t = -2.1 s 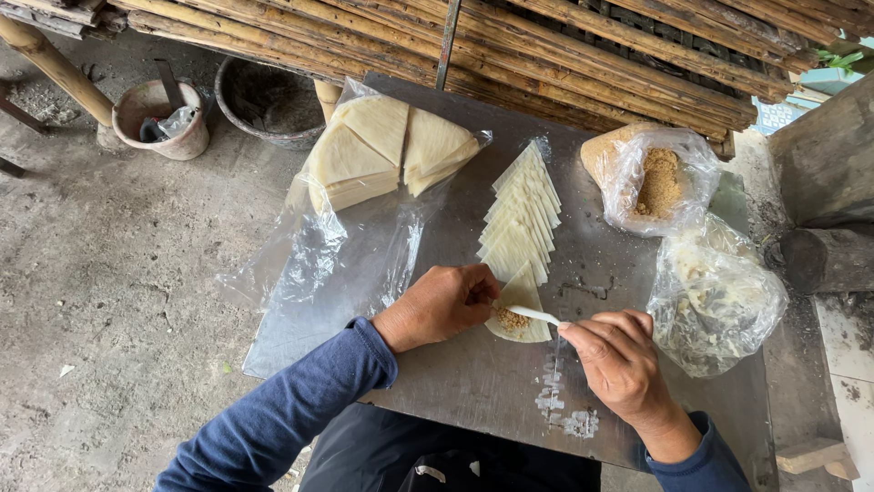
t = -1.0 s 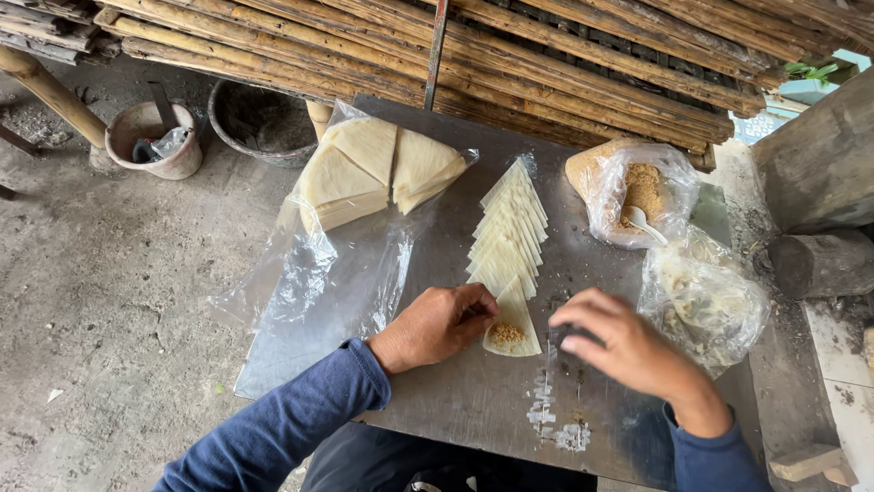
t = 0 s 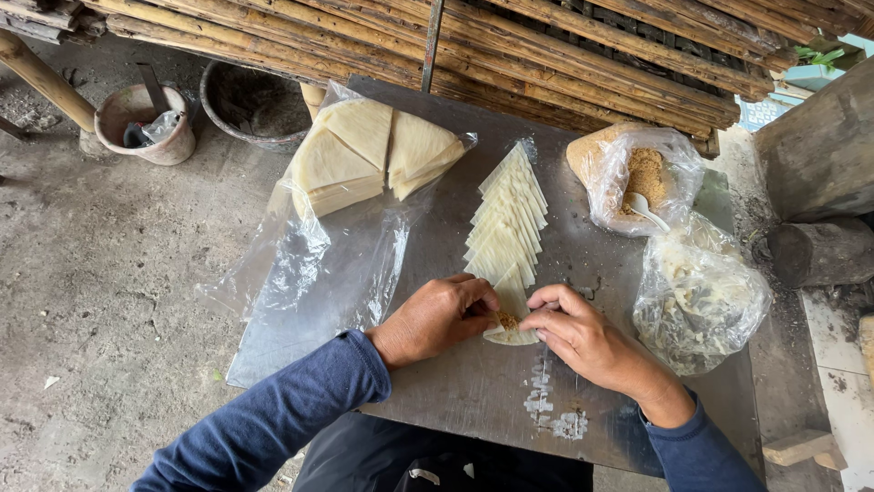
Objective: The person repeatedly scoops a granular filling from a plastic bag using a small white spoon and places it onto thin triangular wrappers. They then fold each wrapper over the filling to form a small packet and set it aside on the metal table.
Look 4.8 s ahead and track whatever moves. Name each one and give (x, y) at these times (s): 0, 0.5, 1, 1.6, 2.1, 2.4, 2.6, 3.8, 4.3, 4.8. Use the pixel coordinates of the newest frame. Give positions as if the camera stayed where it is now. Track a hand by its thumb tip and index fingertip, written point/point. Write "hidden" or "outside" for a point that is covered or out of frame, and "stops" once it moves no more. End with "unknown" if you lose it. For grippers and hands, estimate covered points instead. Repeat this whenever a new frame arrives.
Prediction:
thin triangular pastry wrapper: (511, 318) (511, 317) (508, 314) (507, 307) (508, 298) stops
left hand: (491, 324)/(491, 308) (492, 325)/(492, 307) (492, 327)/(493, 310) (496, 329)/(499, 316) (497, 340)/(503, 315) (495, 344)/(501, 318) (499, 336)/(502, 319) (501, 329)/(503, 312) (497, 316)/(501, 300) (498, 311)/(497, 293)
right hand: (541, 338)/(527, 327) (538, 345)/(534, 334) (522, 333)/(523, 321) (516, 338)/(510, 327) (516, 341)/(514, 326) (518, 333)/(515, 321) (519, 332)/(515, 320) (514, 329)/(518, 320) (514, 326)/(518, 312) (512, 321)/(514, 305)

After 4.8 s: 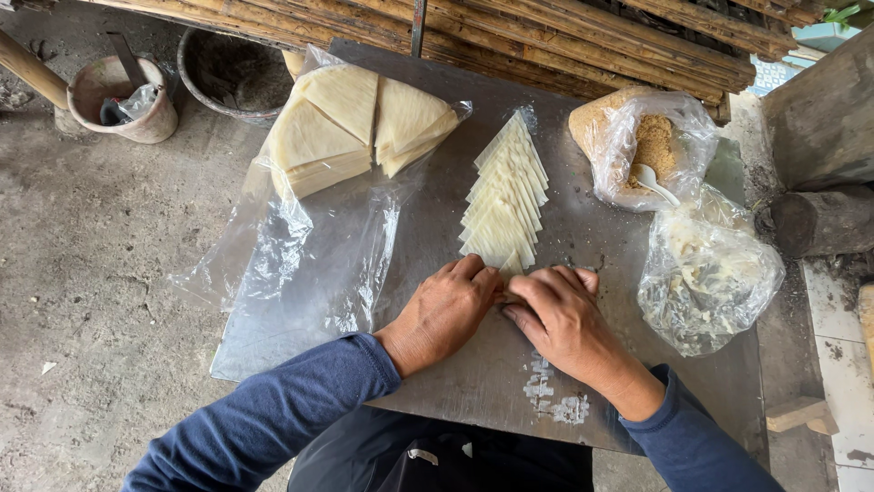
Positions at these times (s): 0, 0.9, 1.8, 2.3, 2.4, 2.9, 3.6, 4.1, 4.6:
thin triangular pastry wrapper: (507, 287) (503, 282) (505, 277) (503, 278) (505, 297) (506, 283) (510, 282) outside (435, 482)
left hand: (496, 299)/(494, 280) (497, 284)/(490, 273) (492, 283)/(494, 267) (492, 286)/(488, 270) (493, 300)/(491, 282) (494, 299)/(498, 275) (501, 289)/(496, 269) (468, 260)/(456, 245) (470, 255)/(461, 245)
right hand: (510, 309)/(512, 293) (511, 296)/(514, 284) (517, 287)/(516, 274) (516, 291)/(515, 277) (512, 310)/(514, 294) (503, 317)/(515, 261) (516, 292)/(519, 273) outside/(490, 481) (455, 482)/(455, 467)

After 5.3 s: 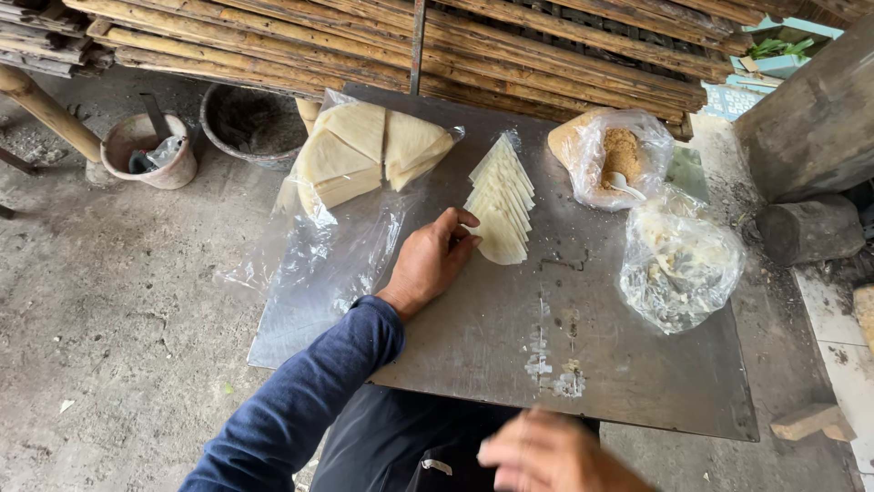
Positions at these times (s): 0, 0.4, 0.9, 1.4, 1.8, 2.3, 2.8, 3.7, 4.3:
small white plastic spoon: (624, 186) (624, 186) (624, 186) (624, 186) (624, 186) (626, 188) (626, 188) (537, 288) (521, 300)
thin triangular pastry wrapper: (498, 242) (490, 231) (558, 187) (509, 285) (507, 301) stops
left hand: (475, 243)/(470, 225) (474, 245)/(468, 225) (474, 253)/(472, 244) (495, 280)/(488, 261) (495, 303)/(494, 267) (488, 297)/(491, 275) (487, 296)/(486, 275) (478, 294)/(479, 276) (473, 293)/(476, 277)
right hand: (504, 476)/(493, 456) (484, 257)/(491, 243) (568, 182)/(567, 178) (504, 320)/(501, 302) (613, 210)/(625, 191) (634, 201)/(636, 186) (639, 196)/(638, 187) (576, 294)/(567, 284) (556, 322)/(549, 313)

